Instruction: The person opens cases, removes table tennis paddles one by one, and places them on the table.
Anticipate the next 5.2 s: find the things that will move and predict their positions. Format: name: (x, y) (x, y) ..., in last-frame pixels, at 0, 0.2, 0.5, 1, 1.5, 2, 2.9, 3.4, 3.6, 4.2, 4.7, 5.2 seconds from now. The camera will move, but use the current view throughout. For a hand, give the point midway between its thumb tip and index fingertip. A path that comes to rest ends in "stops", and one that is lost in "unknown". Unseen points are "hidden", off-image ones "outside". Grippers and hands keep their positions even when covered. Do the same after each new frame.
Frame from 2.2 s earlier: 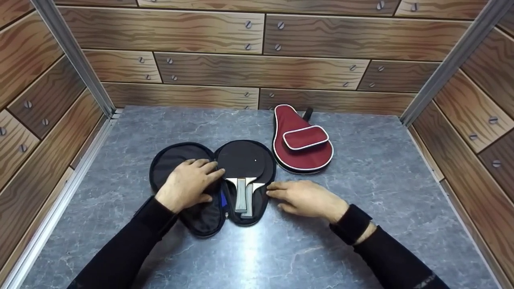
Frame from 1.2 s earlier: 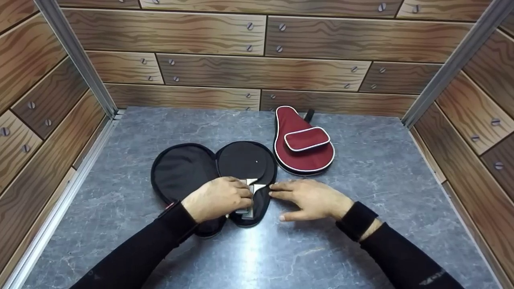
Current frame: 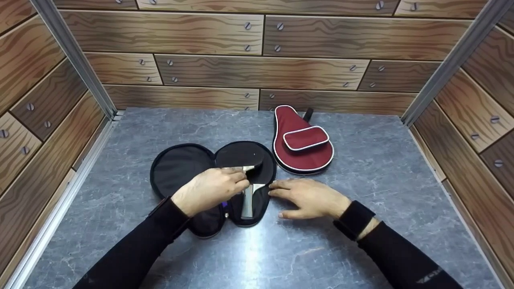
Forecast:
black table tennis paddle: (239, 163) (237, 160) (236, 156) (231, 148) (217, 132) (198, 123) (171, 113) (160, 109) (154, 109) (144, 114) (141, 119) (141, 123)
left hand: (248, 187) (245, 182) (242, 174) (234, 167) (220, 153) (203, 142) (176, 129) (161, 122) (155, 121) (147, 126) (143, 133) (147, 143)

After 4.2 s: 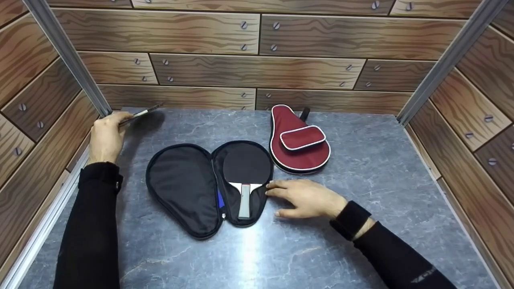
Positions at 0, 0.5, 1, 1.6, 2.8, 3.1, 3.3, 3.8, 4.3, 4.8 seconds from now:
black table tennis paddle: (140, 114) (136, 119) (136, 123) stops
left hand: (142, 126) (139, 133) (143, 144) (147, 151) (161, 140) (175, 139) (184, 140) (204, 145) (222, 159) (240, 180)

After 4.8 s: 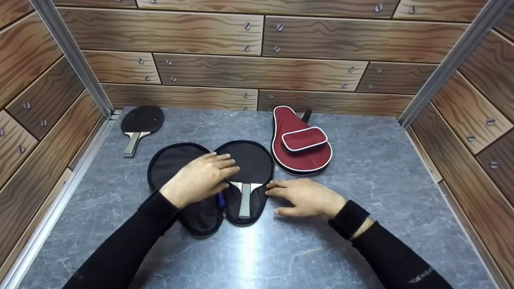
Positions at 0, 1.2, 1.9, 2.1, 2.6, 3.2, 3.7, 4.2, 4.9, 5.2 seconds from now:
black table tennis paddle: (247, 174) (247, 174) (247, 172) (247, 171) (249, 165) (247, 159) (245, 155) (242, 149) (229, 134) (221, 129)
left hand: (242, 180) (256, 215) (257, 211) (257, 207) (261, 194) (256, 180) (250, 169) (243, 161) (228, 147) (219, 142)

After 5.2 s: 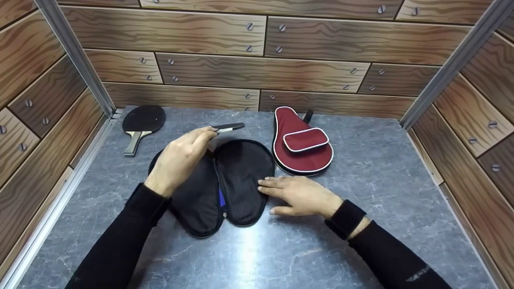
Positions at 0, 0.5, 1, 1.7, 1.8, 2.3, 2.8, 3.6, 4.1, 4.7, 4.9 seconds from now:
black table tennis paddle: (222, 129) (206, 123) (193, 122) (183, 124) stops
left hand: (221, 142) (207, 134) (197, 135) (189, 138) (188, 138) (187, 143) (192, 147) (192, 157) (191, 158) stops

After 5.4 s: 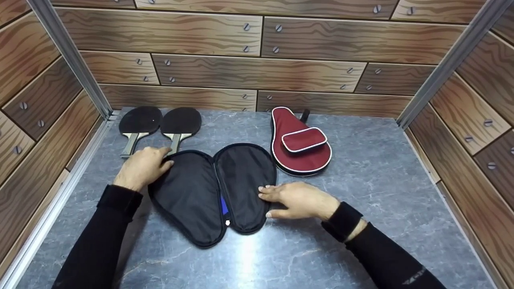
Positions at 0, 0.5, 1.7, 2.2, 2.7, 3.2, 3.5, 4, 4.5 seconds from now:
blue paddle case with black lining: (214, 191) (214, 191) (222, 188) (233, 184) (234, 180) (232, 173) (229, 171) stops
left hand: (182, 159) (182, 162) (201, 141) (222, 153) (228, 150) (236, 144) (243, 146) (249, 155) (246, 166)

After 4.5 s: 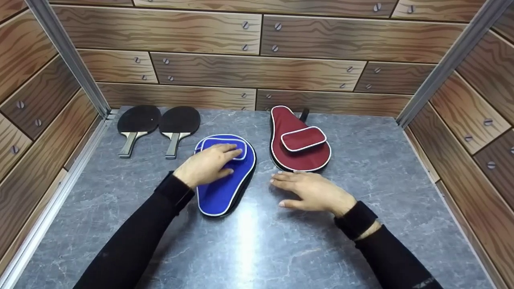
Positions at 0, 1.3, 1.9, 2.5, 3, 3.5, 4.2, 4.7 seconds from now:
blue paddle case with black lining: (225, 172) (225, 157) (226, 144) (224, 135) stops
left hand: (246, 165) (238, 191) (238, 176) (238, 166) (241, 160) (266, 149) (303, 151) (302, 156)
right hand: (283, 196) (287, 190) (288, 190) (286, 187) (291, 177) (314, 160) (334, 154) (343, 153)

